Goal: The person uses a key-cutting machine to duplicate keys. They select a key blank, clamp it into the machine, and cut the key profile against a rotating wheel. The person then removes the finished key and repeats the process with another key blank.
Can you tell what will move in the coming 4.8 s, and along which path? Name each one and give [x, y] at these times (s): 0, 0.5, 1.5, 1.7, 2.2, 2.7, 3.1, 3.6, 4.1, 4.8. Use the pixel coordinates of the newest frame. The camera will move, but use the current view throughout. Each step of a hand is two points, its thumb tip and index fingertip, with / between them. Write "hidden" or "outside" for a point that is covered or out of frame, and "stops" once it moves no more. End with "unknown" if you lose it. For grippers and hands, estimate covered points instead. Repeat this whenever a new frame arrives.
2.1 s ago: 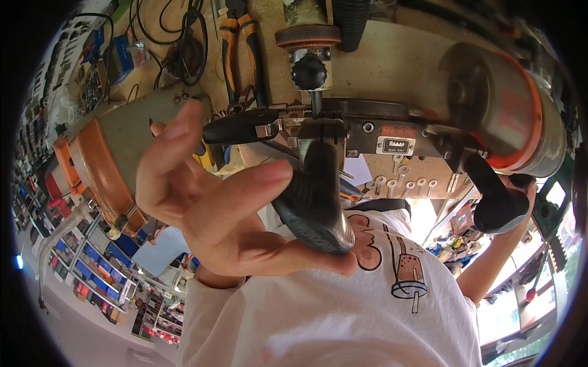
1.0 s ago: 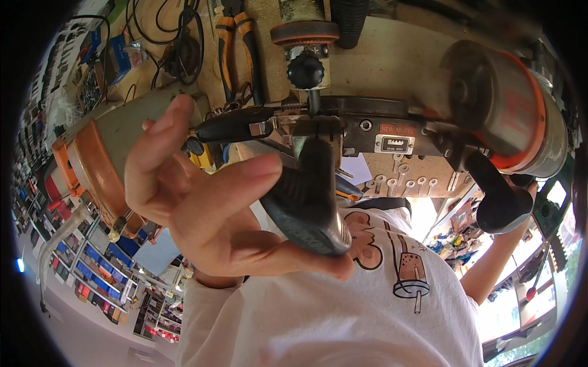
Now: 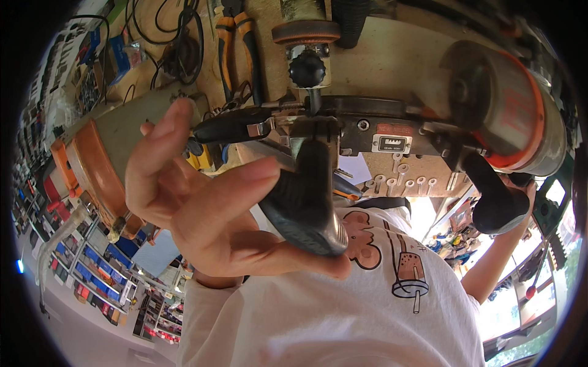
key-cutting machine carriage: [373, 138] [372, 137] [367, 136] [370, 137] [367, 135] [368, 135] [368, 135] [366, 135] [364, 134] [360, 135]
left hand: [334, 267]/[232, 144] [335, 267]/[227, 146] [319, 270]/[222, 151] [333, 269]/[227, 147] [335, 266]/[226, 145] [327, 265]/[213, 144] [325, 267]/[217, 144] [325, 265]/[215, 137] [323, 267]/[209, 138] [314, 270]/[225, 151]
right hand: [533, 180]/[518, 160] [536, 166]/[522, 158] [535, 175]/[521, 160] [536, 177]/[525, 157] [535, 168]/[522, 158] [536, 159]/[524, 149] [541, 158]/[529, 146] [535, 176]/[521, 159] [535, 163]/[521, 155] [543, 144]/[531, 136]

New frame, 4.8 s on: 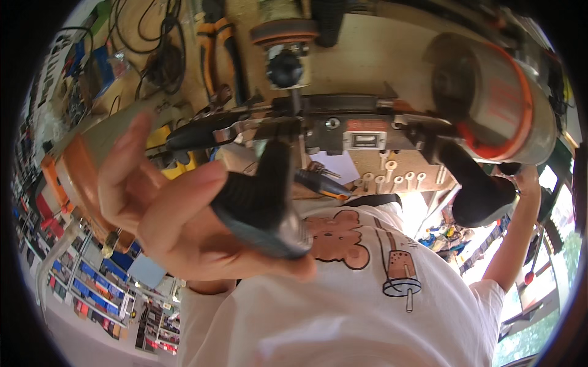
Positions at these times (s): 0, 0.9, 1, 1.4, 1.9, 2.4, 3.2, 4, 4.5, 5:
key-cutting machine carriage: [345, 135] [330, 136] [329, 137] [325, 137] [372, 139] [383, 149] [349, 135] [353, 135] [348, 135] [335, 136]
left hand: [308, 275]/[209, 166] [256, 276]/[174, 153] [255, 276]/[175, 151] [241, 272]/[177, 142] [273, 284]/[209, 177] [306, 278]/[203, 153] [296, 284]/[208, 118] [270, 249]/[196, 150] [260, 271]/[198, 141] [245, 274]/[177, 148]
right hand: [531, 131]/[519, 124] [521, 147]/[509, 138] [520, 145]/[508, 137] [519, 140]/[506, 137] [509, 179]/[508, 166] [516, 164]/[522, 148] [528, 157]/[511, 138] [527, 167]/[513, 143] [522, 166]/[508, 146] [522, 158]/[505, 142]

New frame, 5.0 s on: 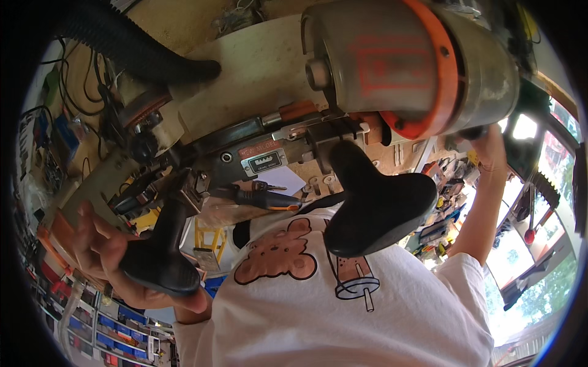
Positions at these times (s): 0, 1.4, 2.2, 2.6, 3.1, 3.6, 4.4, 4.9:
key-cutting machine carriage: [244, 162] [239, 166] [245, 192] [263, 186] [259, 216] stops
black T-shaped clamp knob: [379, 209] [379, 209] [379, 209] [345, 253] [351, 242] [344, 248] stops
slim metal key blade: [300, 127] [300, 127] [300, 127] [300, 127] [296, 123] [265, 165] [335, 184] [347, 174]
left hand: [165, 306]/[110, 222] [155, 291]/[101, 230] [246, 276]/[195, 275] [255, 276]/[241, 261] [293, 180]/[286, 182] [293, 269]/[287, 265] [353, 229]/[357, 218] [356, 229]/[360, 215]
right hand: [490, 112]/[468, 100] [490, 102]/[479, 98] [304, 157]/[310, 143] [368, 247]/[357, 204] [317, 231]/[329, 220] [393, 223]/[408, 202] [427, 186]/[428, 173] [430, 191]/[441, 183]

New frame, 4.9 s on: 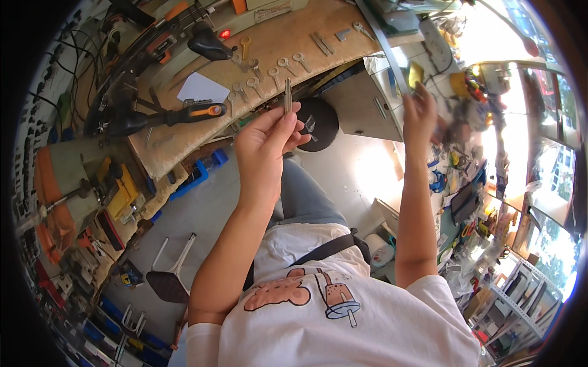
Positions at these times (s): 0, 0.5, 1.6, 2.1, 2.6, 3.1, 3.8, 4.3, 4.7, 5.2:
slim metal key blade: [288, 96] [308, 61] [231, 150] [191, 146] [196, 141] [197, 152] [186, 151] stops
flat file with black and orange handle: [179, 116] [179, 116] [179, 116] [174, 123] [212, 168] [194, 161] [211, 161] [215, 174] [212, 177] [215, 185]
left hand: [291, 113]/[297, 105] [323, 63]/[327, 65] [235, 157]/[238, 149] [181, 165]/[189, 159] [179, 169]/[187, 169] [178, 176]/[186, 175] [166, 174]/[179, 173] stops
right hand: [405, 95]/[413, 83] [354, 119]/[351, 105] [253, 107]/[241, 96] [216, 131]/[210, 111] [260, 188]/[236, 172] [243, 174]/[216, 158] [255, 188]/[234, 168] [258, 204]/[241, 182] [256, 209]/[237, 186] [260, 215]/[235, 195]

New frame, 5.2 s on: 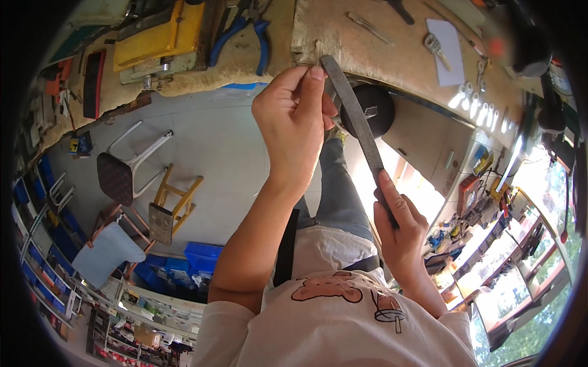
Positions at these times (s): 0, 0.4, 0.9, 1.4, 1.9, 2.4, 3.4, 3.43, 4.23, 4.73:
slim metal key blade: [318, 53] [314, 50] [313, 55] [310, 62] [319, 51] [305, 42] [499, 147] [501, 141] [506, 118] [506, 118]
flat file with black and orange handle: [365, 138] [362, 127] [344, 81] [364, 84] [342, 97] [331, 89] [530, 113] [527, 112] [524, 119] [524, 119]
left hand: [324, 67]/[329, 78] [317, 62]/[328, 80] [310, 61]/[323, 86] [302, 66]/[313, 87] [306, 72]/[302, 89] [290, 64]/[293, 89] [483, 150]/[480, 142] [485, 147]/[481, 139] [477, 146]/[474, 137] [443, 144]/[441, 133]
right hand: [375, 204]/[382, 171] [374, 194]/[384, 164] [366, 154]/[367, 118] [378, 148]/[381, 113] [369, 154]/[365, 118] [354, 146]/[356, 109] [512, 124]/[523, 112] [510, 121]/[521, 109] [501, 168]/[505, 155] [474, 147]/[494, 126]

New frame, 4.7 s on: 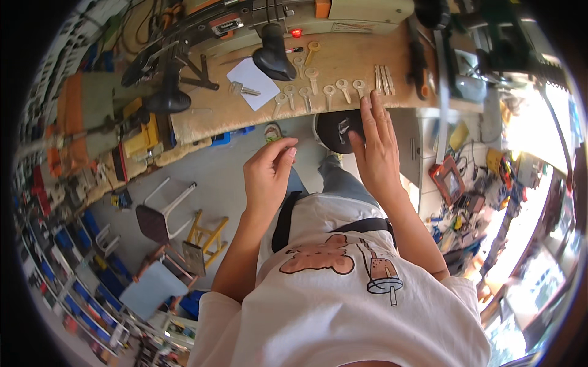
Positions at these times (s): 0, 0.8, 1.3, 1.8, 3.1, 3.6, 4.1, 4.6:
black car key fob with key ring: [138, 69] [138, 69] [138, 69] [138, 66] [143, 181] [163, 171] [189, 168] [355, 298]
slim metal key blade: [378, 79] [378, 79] [378, 79] [378, 79] [378, 79] [388, 79] [397, 79] [368, 306]
round-headed silver key: [360, 88] [322, 79] hidden hidden hidden hidden hidden hidden
left hand: [293, 148]/[293, 140] [296, 151]/[305, 102] [201, 138]/[200, 123] [159, 77]/[137, 45] [149, 188]/[161, 146] [169, 173]/[187, 137] [190, 159]/[210, 129] [361, 289]/[371, 271]
right hand: [355, 132]/[366, 99] [315, 118]/[332, 89] [326, 136]/[328, 114] [256, 173]/[262, 130] [378, 88]/[401, 85] [389, 81]/[388, 81] [389, 87]/[385, 91] [364, 309]/[365, 306]

